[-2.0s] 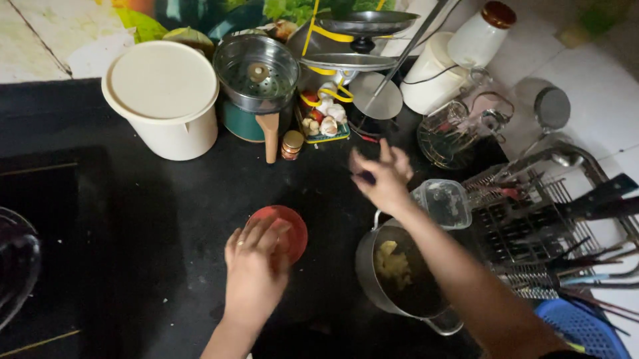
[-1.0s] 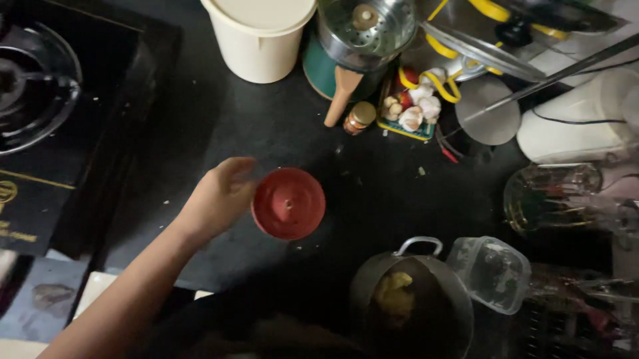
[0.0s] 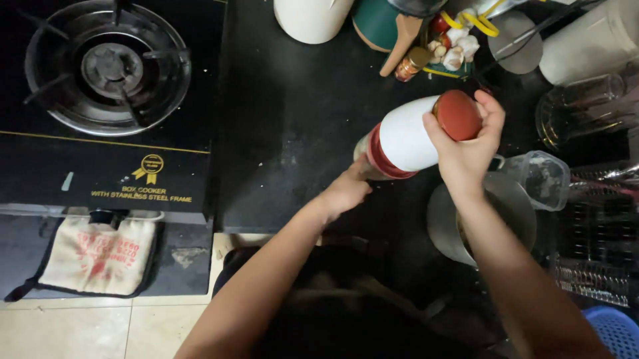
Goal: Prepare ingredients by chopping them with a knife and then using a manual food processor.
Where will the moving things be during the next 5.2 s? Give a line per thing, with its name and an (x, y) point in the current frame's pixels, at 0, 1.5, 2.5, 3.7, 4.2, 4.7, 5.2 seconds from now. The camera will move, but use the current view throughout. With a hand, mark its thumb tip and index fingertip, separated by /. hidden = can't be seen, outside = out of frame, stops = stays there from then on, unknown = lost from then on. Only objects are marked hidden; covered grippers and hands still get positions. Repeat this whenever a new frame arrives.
white chopper motor unit with red top: (427, 131) (403, 144) (396, 141) stops
left hand: (372, 186)/(366, 153) (372, 186)/(370, 149) (364, 200)/(371, 164) (363, 200)/(371, 164) (362, 201)/(369, 163) (369, 199)/(368, 163) (370, 198)/(369, 163)
right hand: (419, 111)/(476, 88) (423, 111)/(432, 95) (412, 102)/(415, 111) (413, 101)/(412, 112) (412, 100)/(411, 112) (406, 101)/(414, 117) (406, 100)/(413, 116)

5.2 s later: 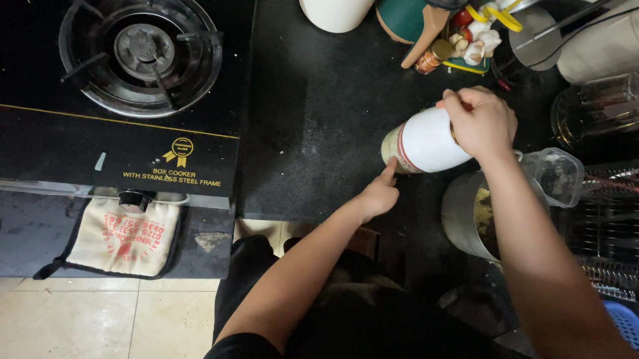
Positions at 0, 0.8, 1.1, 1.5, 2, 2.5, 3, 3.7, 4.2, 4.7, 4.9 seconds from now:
red chopper lid: (403, 152) (403, 152) (403, 152) (403, 152) (403, 152) (403, 152) (403, 152) (461, 160) (448, 158) (453, 155) (438, 144)
white chopper motor unit with red top: (441, 138) (442, 139) (443, 138) (444, 135) (447, 133) (465, 135) (474, 139) (583, 123) outside outside outside
left hand: (393, 193)/(392, 157) (391, 192)/(390, 157) (393, 193)/(392, 158) (392, 194)/(389, 158) (390, 194)/(388, 158) (393, 193)/(390, 159) (394, 184)/(390, 152) (440, 166)/(441, 130) (445, 198)/(457, 127) (447, 191)/(450, 118) (435, 180)/(432, 105)
right hand: (443, 95)/(446, 112) (440, 97)/(445, 114) (441, 97)/(446, 114) (443, 95)/(450, 114) (442, 94)/(448, 112) (447, 106)/(460, 94) (437, 150)/(502, 96) (518, 132)/(581, 95) outside unknown

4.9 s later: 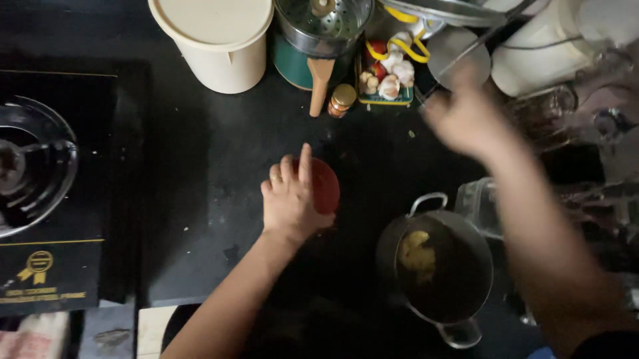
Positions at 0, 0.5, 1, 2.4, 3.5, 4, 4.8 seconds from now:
red chopper lid: (313, 186) (286, 220) (247, 220) (246, 240) (260, 227) (266, 230) (267, 217)
clear chopper bowl: hidden hidden (263, 252) (185, 346) stops
left hand: (329, 221)/(304, 145) (304, 255)/(264, 179) (243, 223)/(237, 184) (225, 242)/(265, 199) (232, 228)/(268, 197) (242, 232)/(276, 195) (238, 214)/(263, 204)
right hand: (438, 105)/(465, 73) (274, 266)/(322, 203) (263, 269)/(321, 211) (316, 222)/(296, 213) (280, 279)/(253, 254) (269, 268)/(263, 229) (276, 264)/(252, 223)

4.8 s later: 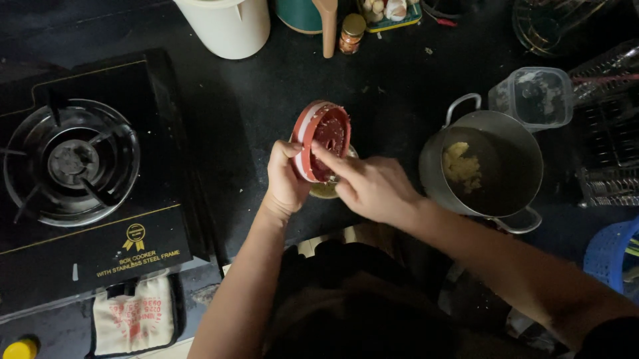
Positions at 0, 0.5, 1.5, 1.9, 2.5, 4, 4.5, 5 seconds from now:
red chopper lid: (323, 142) (321, 143) (312, 143) (318, 144) (253, 156) (241, 195) (251, 191) (251, 187)
white chopper blade shaft: (325, 169) (325, 169) (325, 169) (325, 169) (325, 169) (319, 165) (336, 167) (339, 163)
left hand: (295, 148)/(313, 135) (300, 160)/(313, 111) (302, 163)/(306, 108) (320, 173)/(319, 121) (224, 169)/(232, 140) (207, 203)/(228, 180) (220, 199)/(232, 181) (217, 196)/(237, 174)
right hand: (345, 173)/(316, 139) (345, 181)/(342, 128) (336, 200)/(328, 164) (340, 201)/(317, 177) (331, 188)/(332, 184) (334, 164)/(331, 156) (359, 161)/(355, 154) (363, 157)/(358, 151)

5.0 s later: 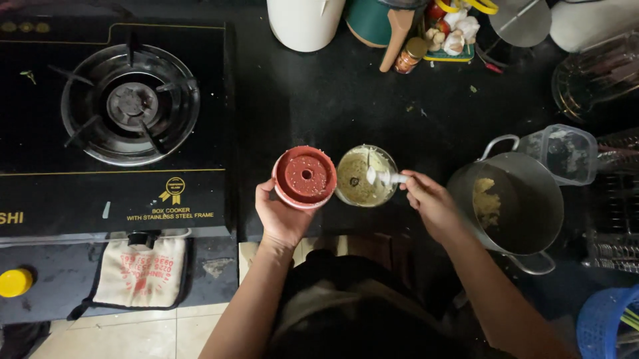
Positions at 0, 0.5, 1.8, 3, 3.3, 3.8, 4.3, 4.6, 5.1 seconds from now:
red chopper lid: (305, 177) (310, 167) (346, 159) (351, 81) (360, 79) stops
clear chopper bowl: (364, 176) (364, 176) (364, 176) (364, 176) (364, 176) (368, 187) (378, 188) (392, 195) (386, 188)
white chopper blade shaft: (384, 177) (334, 171) (356, 159) (351, 78) (362, 76) stops
left hand: (271, 177)/(291, 162) (278, 169)/(299, 156) (309, 149)/(335, 142) (286, 180)/(302, 168) (305, 183)/(307, 174) (352, 191)/(335, 171) (373, 188)/(366, 171) (364, 183)/(362, 175) (349, 176)/(353, 163)
right hand: (410, 177)/(404, 170) (368, 168)/(358, 158) (377, 156)/(373, 149) (367, 90)/(364, 93) (380, 104)/(382, 102) (397, 186)/(396, 176) (497, 181)/(452, 146) (452, 176)/(418, 153) (431, 168)/(426, 136)

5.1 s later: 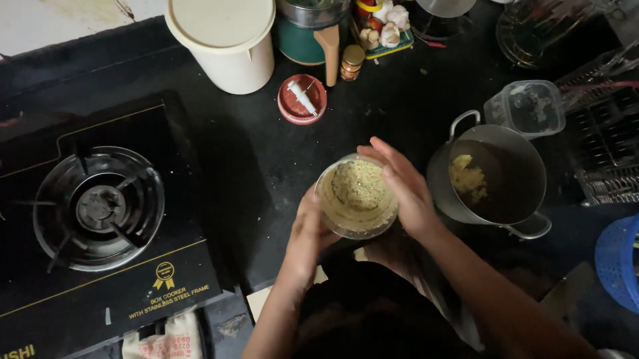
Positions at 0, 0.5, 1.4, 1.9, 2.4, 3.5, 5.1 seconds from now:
clear chopper bowl: (356, 196) (343, 162) (339, 147) stops
two-handled metal pot: (488, 176) (488, 176) (488, 176) (488, 176) (488, 176) (446, 141) (456, 142)
left hand: (315, 200)/(319, 183) (324, 186)/(316, 185) (404, 215)/(393, 219) (376, 255)/(387, 221) (384, 276)/(404, 257) (476, 178)/(479, 183) (430, 204)/(424, 191)
right hand: (386, 169)/(373, 139) (395, 174)/(406, 179) (455, 223)/(420, 222) (387, 288)/(390, 266) (471, 323)/(440, 286) outside outside

